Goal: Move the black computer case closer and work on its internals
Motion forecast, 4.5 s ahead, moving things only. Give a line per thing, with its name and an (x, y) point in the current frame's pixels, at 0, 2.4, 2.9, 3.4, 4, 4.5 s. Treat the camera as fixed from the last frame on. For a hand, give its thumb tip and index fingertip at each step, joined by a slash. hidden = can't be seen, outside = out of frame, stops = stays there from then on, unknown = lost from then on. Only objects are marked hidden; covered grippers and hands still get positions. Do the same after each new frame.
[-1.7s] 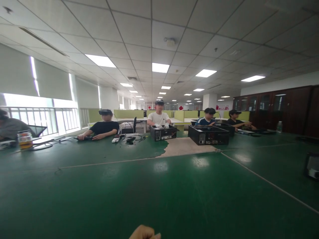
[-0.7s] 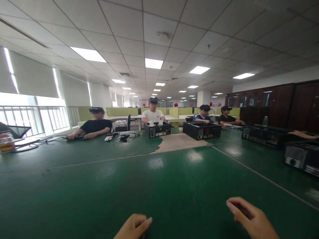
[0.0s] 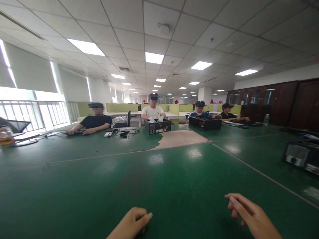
black open computer case: (302, 157) (302, 157) (233, 152) (214, 146) (176, 140) (178, 145)
left hand: (154, 211)/(143, 229) (144, 195)/(138, 210) (132, 190)/(129, 205) (132, 190)/(128, 205) (133, 191)/(130, 207) (162, 184)/(152, 164)
right hand: (232, 200)/(225, 199) outside (229, 168)/(245, 155) (221, 156)/(223, 146) (200, 167)/(191, 155) (211, 176)/(199, 163)

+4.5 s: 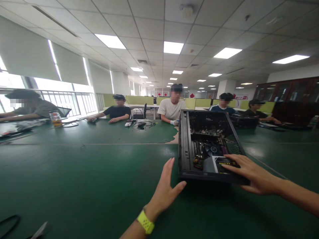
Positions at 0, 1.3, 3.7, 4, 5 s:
black open computer case: (210, 147) (194, 131) (182, 123) stops
black open computer case with round fan: hidden hidden (302, 208) (289, 215) (232, 203)
left hand: (183, 183)/(172, 160) (154, 183)/(150, 174) (179, 201)/(173, 211) (184, 192)/(178, 202) (207, 191)/(216, 199)
right hand: (238, 184)/(224, 167) (184, 147)/(187, 144) (304, 203)/(297, 181) (274, 218)/(266, 191) unknown

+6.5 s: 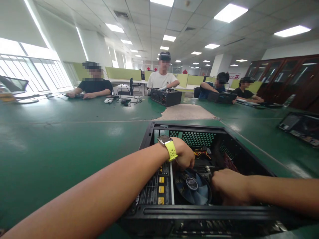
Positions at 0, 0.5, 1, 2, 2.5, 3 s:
black open computer case with round fan: (204, 179) (204, 179) (204, 179) (204, 179) (203, 174) (180, 145)
left hand: (181, 169)/(190, 175) (181, 169)/(188, 175) (180, 173)/(180, 175) (194, 161)/(191, 153) unknown
right hand: (225, 204)/(221, 203) (228, 200)/(223, 200) (224, 201)/(218, 193) (199, 164)/(197, 157) (207, 188)/(203, 179) (176, 147)/(178, 143)

